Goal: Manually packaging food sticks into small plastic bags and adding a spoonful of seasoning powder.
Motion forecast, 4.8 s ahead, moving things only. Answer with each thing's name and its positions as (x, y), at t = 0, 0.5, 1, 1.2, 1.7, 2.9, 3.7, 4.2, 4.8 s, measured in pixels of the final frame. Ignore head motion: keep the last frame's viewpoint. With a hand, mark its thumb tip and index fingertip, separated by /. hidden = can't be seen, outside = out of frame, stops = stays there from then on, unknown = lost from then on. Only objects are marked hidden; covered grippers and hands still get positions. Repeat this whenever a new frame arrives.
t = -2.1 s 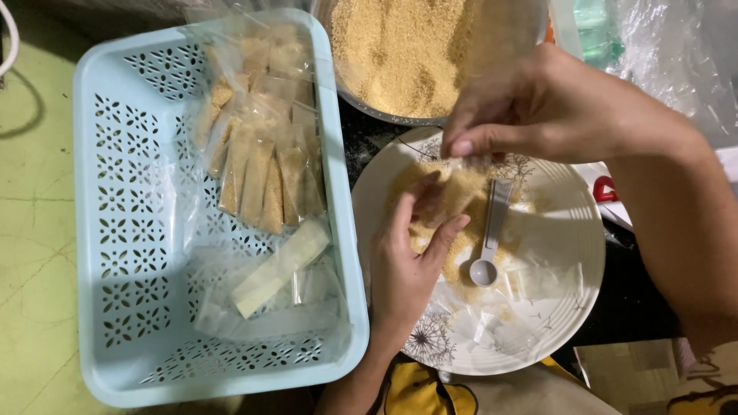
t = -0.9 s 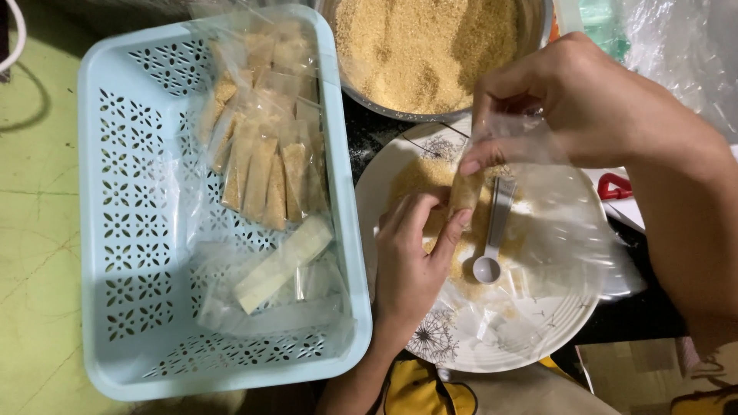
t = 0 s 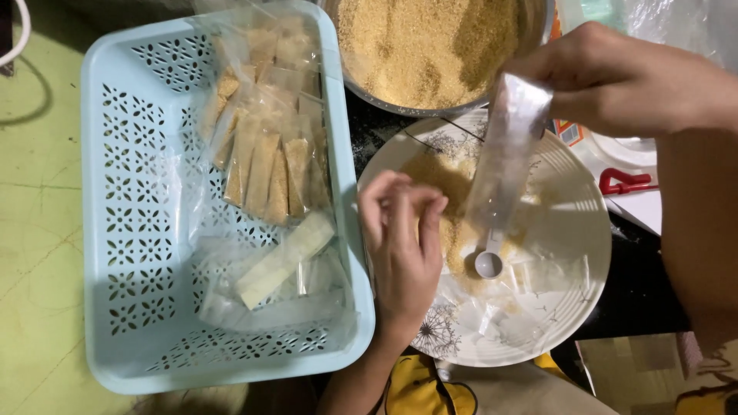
small clear plastic bag of golden powder: (503, 156) (479, 137) (267, 133) (221, 140) (227, 154) stops
small clear plastic bag: hidden hidden hidden hidden hidden hidden (458, 196) (496, 177) (501, 222)
left hand: (441, 202)/(433, 194) (438, 218)/(376, 178) (310, 317)/(275, 256) (205, 283)/(128, 251) (237, 257)/(195, 213) (433, 200)/(428, 169) (469, 202)/(456, 182) (446, 211)/(450, 228) (449, 230)/(498, 204)
right hand: (553, 100)/(507, 131) (527, 14)/(507, 40) (295, 32)/(282, 51) (230, 56)/(216, 79) (291, 84)/(242, 51) (448, 281)/(447, 283) (481, 209)/(478, 211) (532, 82)/(522, 65) (516, 218)/(504, 214)

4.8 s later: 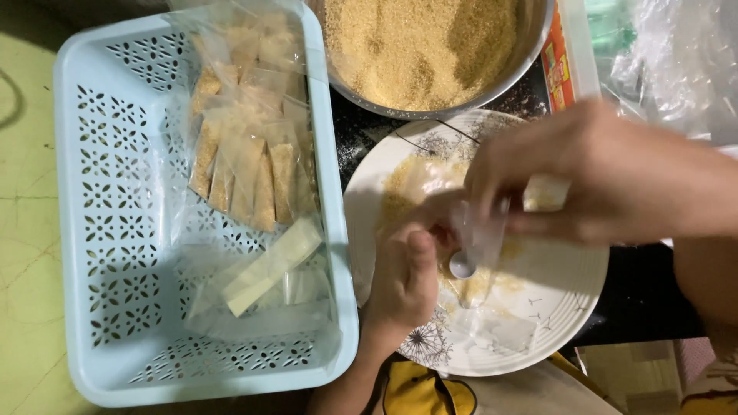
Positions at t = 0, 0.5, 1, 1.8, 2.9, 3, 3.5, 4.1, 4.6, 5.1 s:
small clear plastic bag: (479, 231) (395, 206) (448, 187) (434, 192) (439, 207) (438, 209) (421, 203) stops
small gray measuring spoon: (475, 244) (475, 244) (475, 244) (475, 244) (475, 244) (475, 244) (478, 236) (458, 217) (467, 226) (500, 80)
left hand: (420, 241)/(478, 209) (419, 204)/(445, 198) (456, 215)/(475, 223) (448, 201)/(440, 178) (450, 209)/(446, 192) (453, 211)/(447, 185) (428, 198)/(424, 182) (432, 200)/(427, 184) (433, 201)/(428, 194) (427, 203)/(425, 204)
right hand: (495, 226)/(481, 222) (457, 179)/(448, 168) (454, 118)/(448, 113) (450, 180)/(438, 157) (463, 204)/(449, 187) (468, 209)/(456, 199) (486, 200)/(459, 193) (506, 192)/(441, 166) (486, 192)/(497, 195) (566, 81)/(513, 71)

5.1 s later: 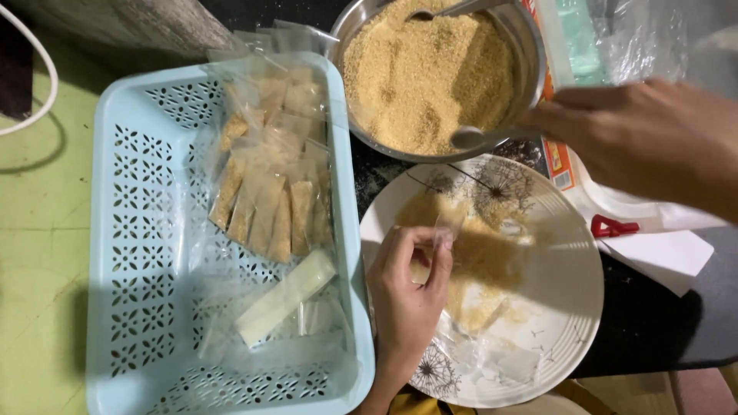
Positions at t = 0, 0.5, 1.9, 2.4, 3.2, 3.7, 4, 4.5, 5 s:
small gray measuring spoon: (507, 131) (437, 96) (475, 89) (465, 111) (513, 164) (520, 176) (517, 183) (488, 108) (463, 104)
left hand: (444, 241)/(441, 241) (446, 242)/(441, 246) (451, 241)/(446, 236) (448, 238)/(443, 230) (450, 241)/(445, 231) (442, 245)/(443, 228) (468, 238)/(453, 221) (457, 240)/(450, 224) (455, 239)/(447, 224)
right hand: (566, 135)/(519, 123) (459, 96)/(422, 97) (513, 66)/(488, 71) (480, 101)/(465, 114) (528, 166)/(505, 150) (535, 163)/(520, 152) (543, 158)/(517, 165) (507, 103)/(489, 91) (479, 99)/(466, 99)

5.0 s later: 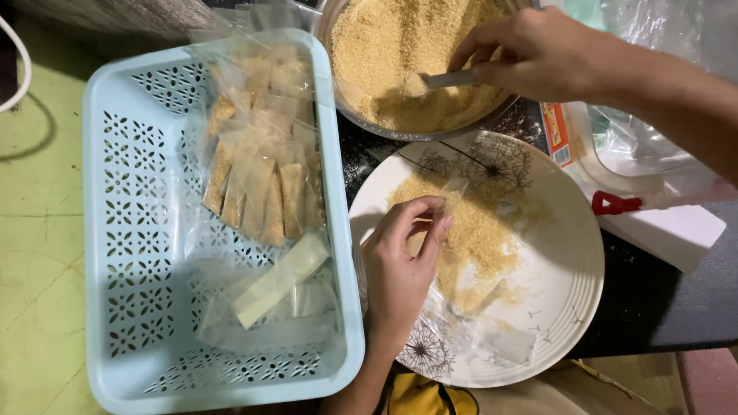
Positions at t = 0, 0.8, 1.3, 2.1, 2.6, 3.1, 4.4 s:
small gray measuring spoon: (455, 78) (503, 146) (488, 157) (448, 79) (503, 123) (500, 154) (467, 94)
right hand: (472, 73)/(459, 73) (518, 152)/(497, 141) (510, 152)/(497, 145) (453, 80)/(446, 75) (518, 138)/(493, 112) (513, 154)/(493, 143) (479, 106)/(464, 102)

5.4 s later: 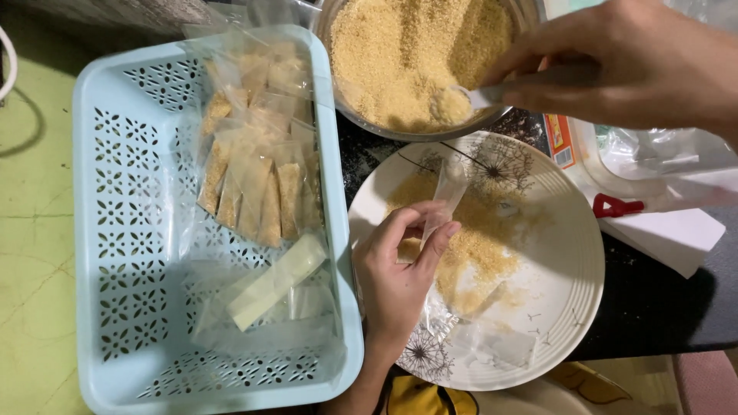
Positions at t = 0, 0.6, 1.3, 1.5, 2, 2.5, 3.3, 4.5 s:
small clear plastic bag: (439, 211) (446, 227) stops
small gray measuring spoon: (496, 93) (531, 145) (520, 155) (513, 161) (467, 70) (455, 73) (526, 156) (446, 85)
left hand: (449, 228)/(440, 211) (460, 237)/(445, 221) (462, 237)/(445, 216) (461, 236)/(443, 216) (454, 235)/(446, 222) (454, 234)/(443, 221) (460, 233)/(447, 218) (452, 234)/(442, 216)
right hand: (513, 104)/(488, 88) (544, 146)/(511, 127) (529, 154)/(512, 141) (526, 164)/(510, 154) (473, 65)/(461, 60) (469, 75)/(452, 69) (548, 153)/(517, 135) (455, 86)/(443, 81)

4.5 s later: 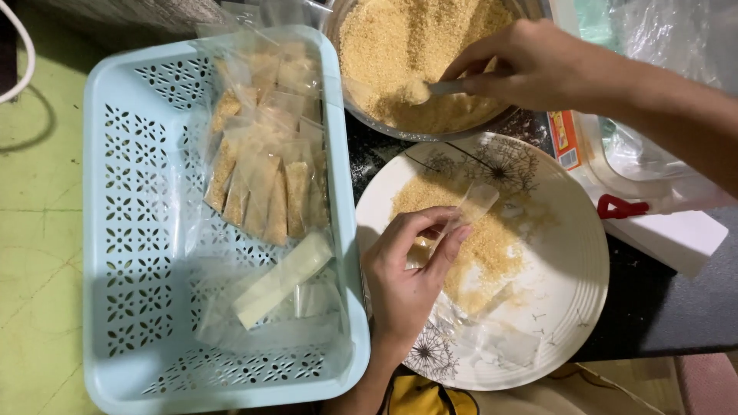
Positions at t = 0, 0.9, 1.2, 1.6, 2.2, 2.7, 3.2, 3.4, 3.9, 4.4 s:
small gray measuring spoon: (454, 86) (533, 158) (529, 165) (539, 173) (463, 89) (453, 103) (526, 101) (534, 142) (529, 168) (555, 224)
right hand: (463, 88)/(450, 83) (551, 150)/(520, 138) (559, 154)/(517, 144) (583, 145)/(519, 169) (466, 82)/(452, 80) (462, 102)/(446, 103) (536, 104)/(504, 93) (545, 146)/(517, 123) (551, 145)/(519, 151) (571, 220)/(536, 218)

